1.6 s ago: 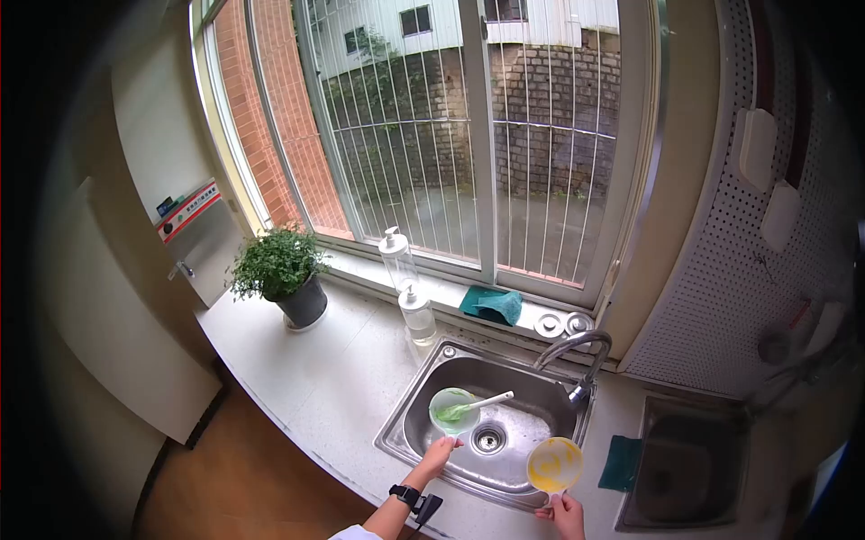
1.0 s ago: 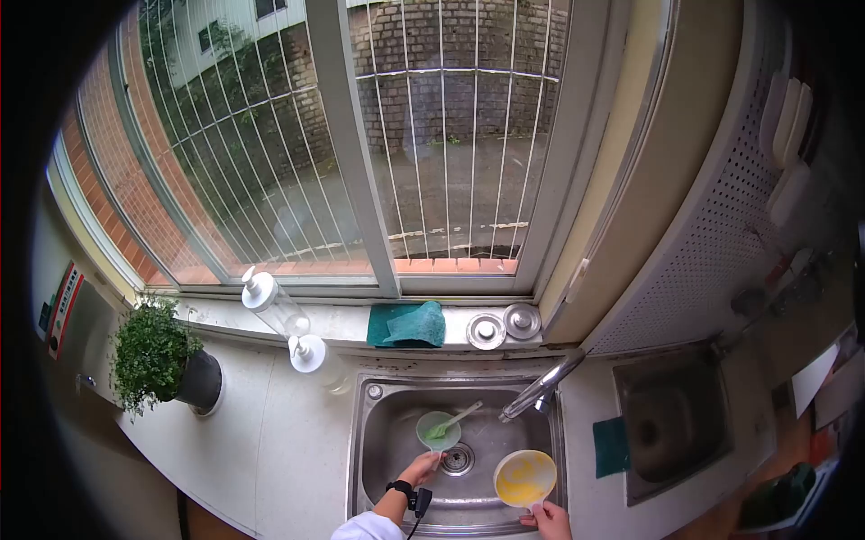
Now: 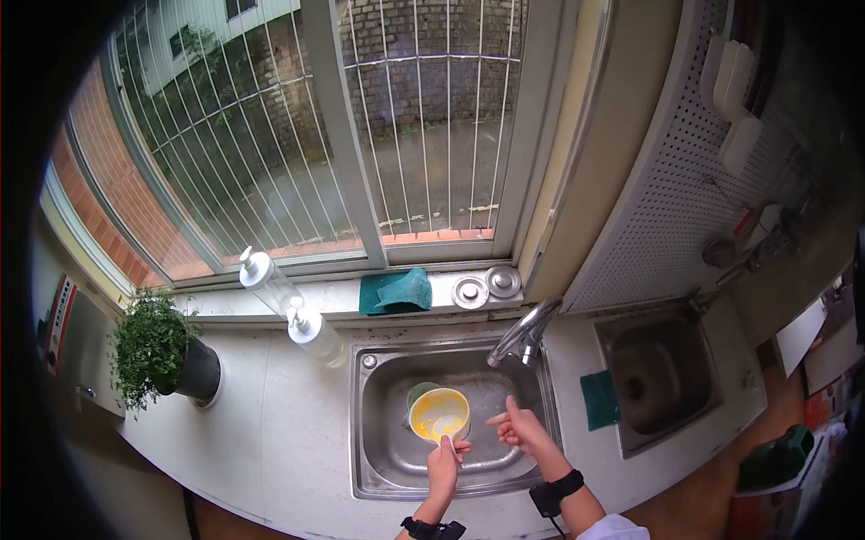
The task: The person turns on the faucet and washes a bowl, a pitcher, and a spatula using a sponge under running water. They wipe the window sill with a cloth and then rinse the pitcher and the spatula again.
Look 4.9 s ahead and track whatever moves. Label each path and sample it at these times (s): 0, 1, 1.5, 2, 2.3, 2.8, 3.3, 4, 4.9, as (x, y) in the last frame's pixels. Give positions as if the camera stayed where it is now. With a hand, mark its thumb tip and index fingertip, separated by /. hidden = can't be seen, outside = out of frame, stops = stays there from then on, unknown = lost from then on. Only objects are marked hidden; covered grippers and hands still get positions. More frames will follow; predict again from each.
white plastic pitcher with yellow residue: (439, 416) (355, 462) (383, 459) (378, 463) (382, 462) (384, 462) (396, 458) (436, 450) (460, 391)
green scouring sponge: (600, 400) (600, 400) (600, 400) (600, 400) (600, 400) (600, 400) (604, 397) (552, 397) (477, 423)
left hand: (443, 435)/(467, 447) (347, 489)/(372, 507) (372, 486)/(397, 508) (370, 489)/(395, 511) (373, 489)/(397, 511) (377, 490)/(400, 512) (390, 485)/(408, 509) (428, 478)/(436, 498) (461, 424)/(440, 432)
right hand: (506, 401)/(489, 422) (511, 361)/(509, 359) (509, 363)/(507, 361) (511, 361)/(511, 358) (513, 362)/(513, 358) (512, 359)/(514, 357) (573, 385)/(585, 373) (559, 395)/(539, 391) (476, 434)/(464, 419)

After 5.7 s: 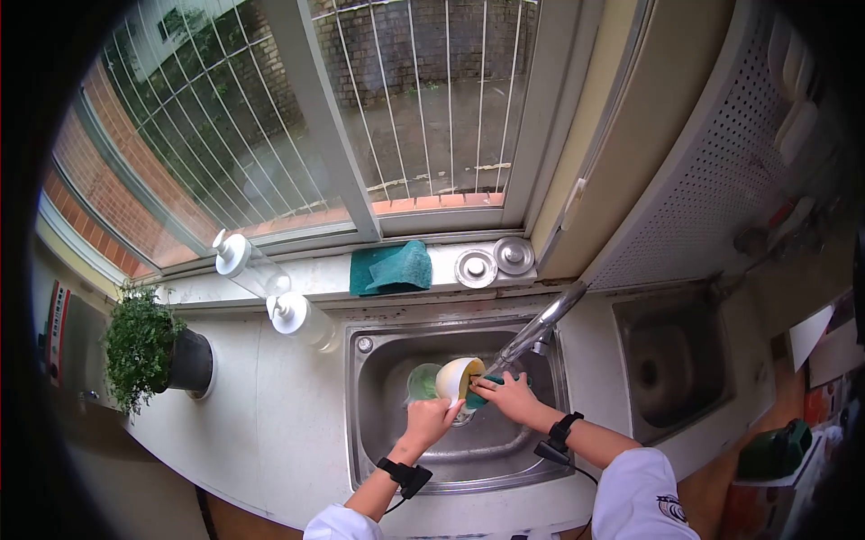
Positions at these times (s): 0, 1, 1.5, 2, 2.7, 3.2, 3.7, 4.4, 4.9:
white plastic pitcher with yellow residue: (459, 379) (473, 452) (460, 409) (449, 403) (451, 391) (470, 374) stops
green scouring sponge: (481, 391) (482, 459) (469, 436) (450, 435) (452, 421) (480, 394) (468, 406) (477, 396) (465, 406)
left hand: (463, 404)/(446, 415) (454, 440)/(442, 449) (455, 427)/(444, 410) (436, 405)/(427, 403) (432, 393)/(422, 393) (450, 383)/(447, 380) (449, 382)/(440, 373) (451, 388)/(450, 365) (448, 390)/(443, 377)
right hand: (496, 400)/(476, 384) (491, 460)/(475, 452) (475, 444)/(464, 435) (451, 445)/(436, 424) (453, 429)/(442, 410) (492, 400)/(476, 385) (473, 419)/(461, 399) (488, 399)/(482, 396) (473, 410)/(468, 405)

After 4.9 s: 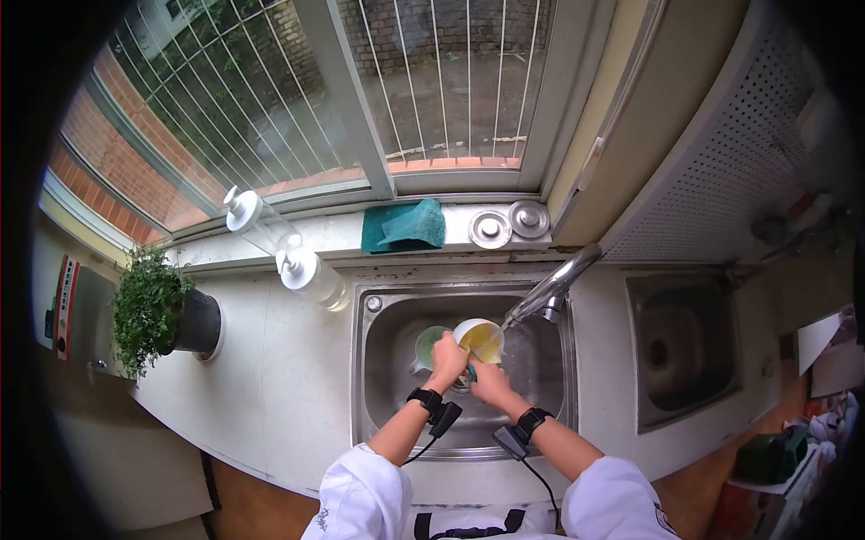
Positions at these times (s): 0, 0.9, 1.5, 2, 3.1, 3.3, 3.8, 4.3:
white plastic pitcher with yellow residue: (480, 340) (479, 353) (491, 375) (513, 403) (497, 376) (492, 381) (497, 370) (497, 361)
green scouring sponge: (472, 371) (480, 375) (487, 384) (532, 368) (532, 378) (514, 362) (502, 413) (490, 365)
left hand: (455, 353)/(452, 340) (462, 362)/(455, 359) (472, 388)/(476, 396) (500, 424)/(512, 438) (487, 388)/(477, 368) (480, 377)/(475, 362) (477, 377)/(470, 355) (474, 367)/(475, 348)
right hand: (480, 375)/(475, 370) (493, 387)/(490, 376) (500, 390)/(499, 384) (528, 381)/(533, 368) (530, 402)/(526, 382) (516, 387)/(510, 368) (480, 397)/(477, 393) (487, 382)/(487, 380)

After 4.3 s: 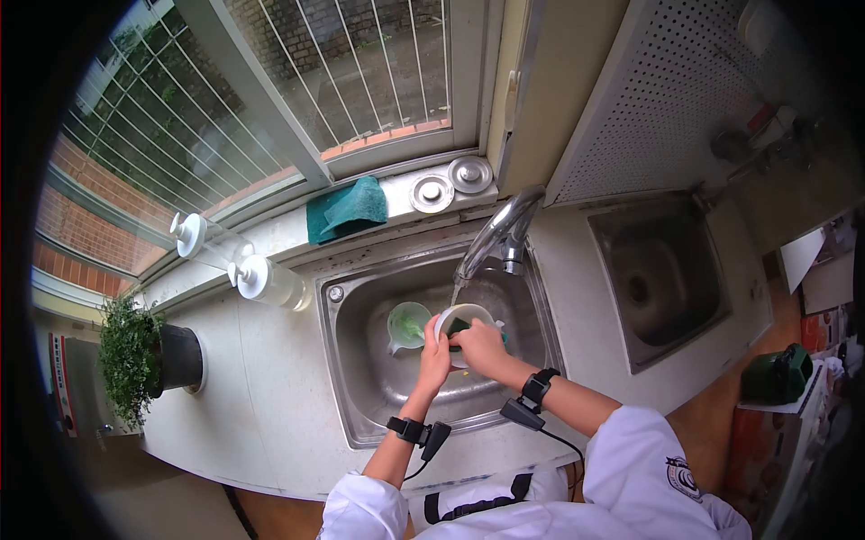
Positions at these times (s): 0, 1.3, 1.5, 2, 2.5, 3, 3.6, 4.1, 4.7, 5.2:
white plastic pitcher with yellow residue: (466, 325) (466, 305) (476, 307) (453, 301) (448, 305) (434, 318) (437, 312) (458, 335) (468, 325) (439, 324)
green scouring sponge: (459, 331) (456, 315) (505, 319) (462, 336) (478, 337) (448, 318) (467, 312) (457, 303) (479, 296) (487, 294)
left hand: (444, 336)/(442, 317) (447, 310)/(444, 295) (456, 319)/(453, 298) (431, 320)/(424, 284) (428, 325)/(420, 289) (423, 338)/(414, 304) (422, 332)/(415, 299) (446, 329)/(437, 313) (452, 314)/(447, 301) (417, 324)/(412, 310)
right hand: (461, 349)/(460, 347) (452, 324)/(454, 319) (465, 335)/(464, 329) (458, 348)/(449, 331) (478, 339)/(473, 322) (453, 333)/(443, 313) (467, 313)/(469, 300) (465, 322)/(460, 302) (480, 312)/(473, 291) (489, 313)/(485, 291)

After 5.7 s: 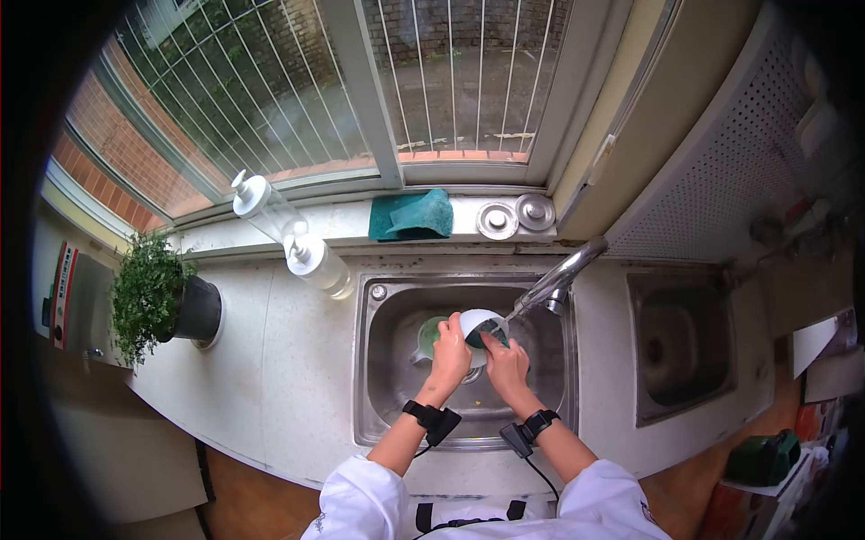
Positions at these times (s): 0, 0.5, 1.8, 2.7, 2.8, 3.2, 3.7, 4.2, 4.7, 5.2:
white plastic pitcher with yellow residue: (481, 332) (486, 344) (472, 338) (491, 387) (491, 379) (482, 375) (489, 398) (489, 383) (493, 365) (465, 368)
green scouring sponge: (488, 336) (480, 358) (484, 356) (512, 355) (533, 360) (537, 391) (530, 394) (527, 409) (516, 409) (489, 351)
left hand: (458, 340)/(458, 314) (474, 351)/(463, 332) (457, 353)/(459, 343) (477, 394)/(477, 368) (470, 390)/(469, 357) (455, 383)/(470, 361) (474, 394)/(487, 373) (476, 376)/(486, 356) (479, 355)/(491, 345) (440, 344)/(459, 349)
right hand: (485, 352)/(486, 335) (482, 362)/(483, 351) (485, 377)/(481, 360) (512, 374)/(508, 353) (535, 372)/(534, 353) (539, 397)/(549, 368) (530, 420)/(523, 398) (526, 377)/(510, 385) (527, 375)/(505, 375) (489, 367)/(493, 344)

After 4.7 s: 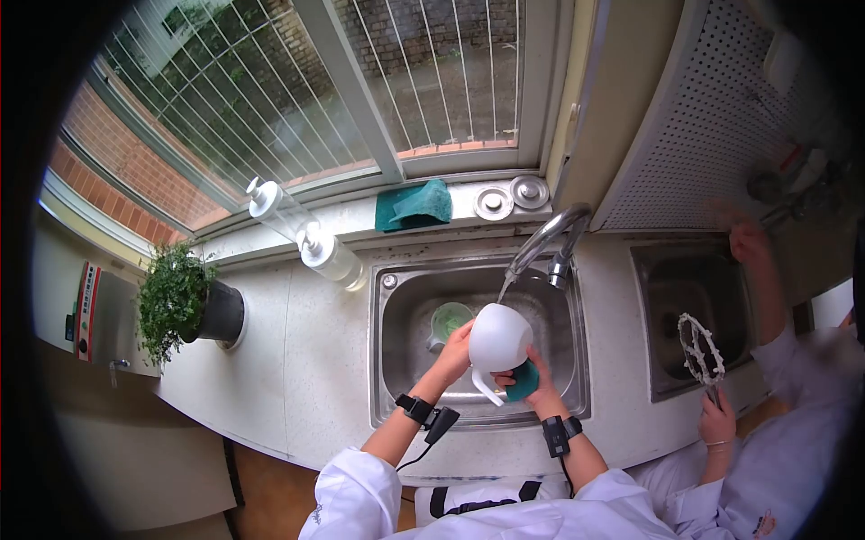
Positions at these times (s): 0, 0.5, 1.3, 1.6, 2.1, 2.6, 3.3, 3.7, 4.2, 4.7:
white plastic pitcher with yellow residue: (499, 340) (474, 347) (494, 320) (432, 355) (314, 375) stops
white spatula: (459, 339) (459, 339) (459, 339) (459, 339) (459, 339) (459, 339) (489, 329) (487, 336) (471, 334) (482, 344)
green scouring sponge: (520, 381) (491, 324) (541, 355) (551, 368) (511, 385) (533, 380) (507, 334) (496, 317) (498, 316) (494, 324)
left hand: (481, 328)/(493, 319) (447, 323)/(467, 329) (463, 300)/(482, 306) (402, 339)/(423, 339) (326, 378)/(323, 385) (468, 361)/(470, 365) (494, 356)/(500, 359) (491, 350)/(491, 358) (477, 352)/(480, 355) (487, 352)/(488, 356)
right hand: (529, 346)/(509, 347) (492, 340)/(494, 317) (542, 345)/(543, 345) (549, 359)/(551, 348) (500, 382)/(506, 373) (528, 369)/(526, 372) (509, 350)/(505, 332) (500, 330)/(495, 321) (500, 324)/(499, 313) (496, 334)/(494, 325)

